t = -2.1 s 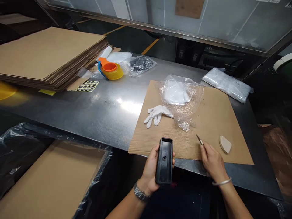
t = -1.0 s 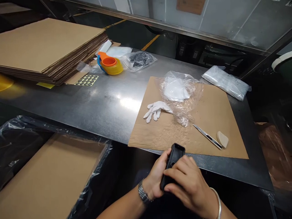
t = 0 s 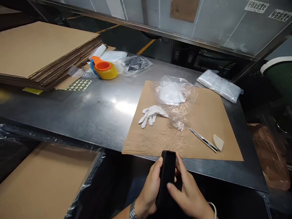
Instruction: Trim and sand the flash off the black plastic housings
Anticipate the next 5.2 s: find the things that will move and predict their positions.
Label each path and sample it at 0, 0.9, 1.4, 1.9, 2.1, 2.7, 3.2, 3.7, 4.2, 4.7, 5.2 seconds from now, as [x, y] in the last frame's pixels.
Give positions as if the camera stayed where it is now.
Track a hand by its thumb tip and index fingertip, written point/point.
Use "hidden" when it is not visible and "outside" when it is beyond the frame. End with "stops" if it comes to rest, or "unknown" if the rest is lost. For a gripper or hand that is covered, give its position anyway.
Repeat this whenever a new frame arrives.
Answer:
black plastic housing: [167, 179] [167, 168] [175, 149] [175, 143] [176, 142] [173, 140] [173, 140] [173, 140] [173, 140] [173, 140] [186, 149]
small clear plastic bag: hidden hidden hidden [171, 94] [173, 94] [182, 98] [189, 97] [192, 101] [190, 113] [177, 124] [163, 128]
left hand: [164, 158]/[172, 159] [166, 147]/[172, 147] [176, 132]/[175, 129] [169, 132]/[167, 123] [167, 121]/[169, 114] [182, 100]/[179, 101] [182, 107]/[180, 106] [190, 93]/[189, 99] [188, 104]/[186, 108] [172, 127]/[175, 123] [157, 137]/[161, 138]
right hand: [170, 183]/[176, 152] [174, 160]/[174, 149] [184, 105]/[183, 107] [170, 98]/[170, 96] [175, 96]/[175, 95] [186, 95]/[183, 95] [203, 91]/[199, 90] [206, 96]/[195, 102] [195, 115]/[198, 121] [180, 129]/[184, 133] [189, 157]/[188, 160]

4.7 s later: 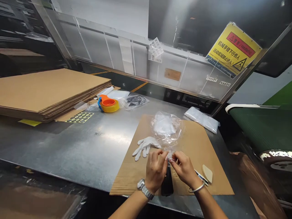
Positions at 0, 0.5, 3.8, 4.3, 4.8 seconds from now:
black plastic housing: [167, 181] [179, 187] hidden hidden hidden
black plastic housing: hidden hidden outside [265, 122] [231, 147]
small clear plastic bag: [169, 155] [156, 160] hidden hidden hidden
left hand: [165, 157]/[168, 154] [150, 170]/[154, 171] unknown
right hand: [171, 159]/[175, 163] [181, 192]/[181, 197] outside [267, 126]/[268, 122] [184, 175]/[181, 170]

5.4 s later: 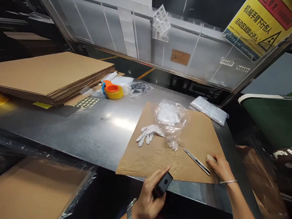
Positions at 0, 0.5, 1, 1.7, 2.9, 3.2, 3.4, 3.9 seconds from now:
black plastic housing: [162, 184] [163, 204] [154, 195] [158, 207] [150, 196] [157, 195] [157, 200] [163, 213]
beige sanding pad: [211, 160] [175, 193] [167, 213] [167, 186] [175, 204] [207, 157] [203, 156] [204, 158]
left hand: [165, 190]/[171, 170] [168, 208]/[177, 191] [155, 177]/[163, 164] [158, 176]/[174, 187] [153, 172]/[160, 179] [163, 187]/[162, 178] [163, 194]/[162, 187] outside/[172, 204]
right hand: [208, 158]/[211, 160] [176, 205]/[169, 188] outside/[167, 200] [173, 191]/[168, 177] [178, 210]/[176, 201] [205, 155]/[207, 152] [199, 156]/[198, 152] [174, 192]/[170, 189]

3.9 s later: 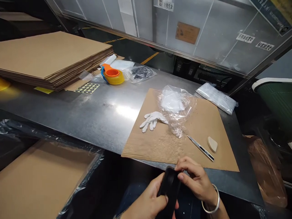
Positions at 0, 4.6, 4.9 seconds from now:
black plastic housing: [168, 193] [142, 162] [147, 164]
metal utility knife: [201, 148] [168, 195] [171, 189]
left hand: [172, 200]/[177, 186] [130, 157]/[146, 151] [141, 153]/[154, 155]
right hand: [179, 176]/[175, 172] [170, 193]/[166, 186] [173, 193]/[168, 180]

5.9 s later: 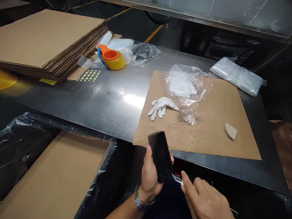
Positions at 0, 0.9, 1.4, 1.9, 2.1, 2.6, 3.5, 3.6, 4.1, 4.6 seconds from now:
black plastic housing: [161, 156] [162, 157] [164, 156] [166, 155] [166, 155] [169, 153] [180, 180] [180, 182] [178, 172] [178, 169]
metal utility knife: [191, 187] [191, 186] [192, 186] [190, 181] [188, 181] [206, 138] [213, 136] stops
left hand: [150, 144]/[168, 146] [151, 147]/[167, 147] [156, 142]/[172, 149] [157, 145]/[170, 146] [156, 145]/[169, 140] [164, 140]/[177, 148] [177, 157]/[193, 181] [177, 158]/[194, 183] [175, 154]/[185, 160] [173, 153]/[183, 163]
right hand: [186, 185]/[183, 172] [186, 185]/[183, 173] [190, 183]/[186, 177] [187, 180]/[187, 183] [182, 176]/[181, 193] [203, 135]/[200, 133] [184, 158]/[180, 149] [186, 155]/[181, 150] [185, 167]/[185, 149] [181, 173]/[180, 155]

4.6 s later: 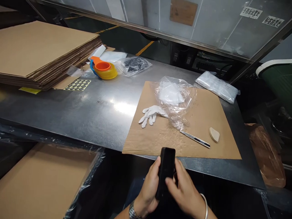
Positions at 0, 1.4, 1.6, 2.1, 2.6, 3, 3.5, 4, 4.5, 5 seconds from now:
black plastic housing: [166, 173] [156, 169] [156, 173] [156, 176] [157, 178] stops
metal utility knife: [196, 139] [189, 137] [190, 142] [177, 169] [176, 167] [175, 170] [175, 173] [177, 166] [177, 167] [175, 173]
left hand: [162, 158]/[171, 167] [155, 161]/[162, 162] [156, 165]/[161, 167] [159, 171]/[163, 169] [159, 175]/[163, 165] stops
right hand: [169, 177]/[168, 160] [189, 136]/[191, 138] [188, 143]/[189, 144] [176, 169]/[173, 174] [172, 168]/[177, 180] [171, 167]/[176, 180] [171, 170]/[176, 183] [173, 165]/[178, 178] [172, 165]/[178, 178] [171, 169]/[177, 182]

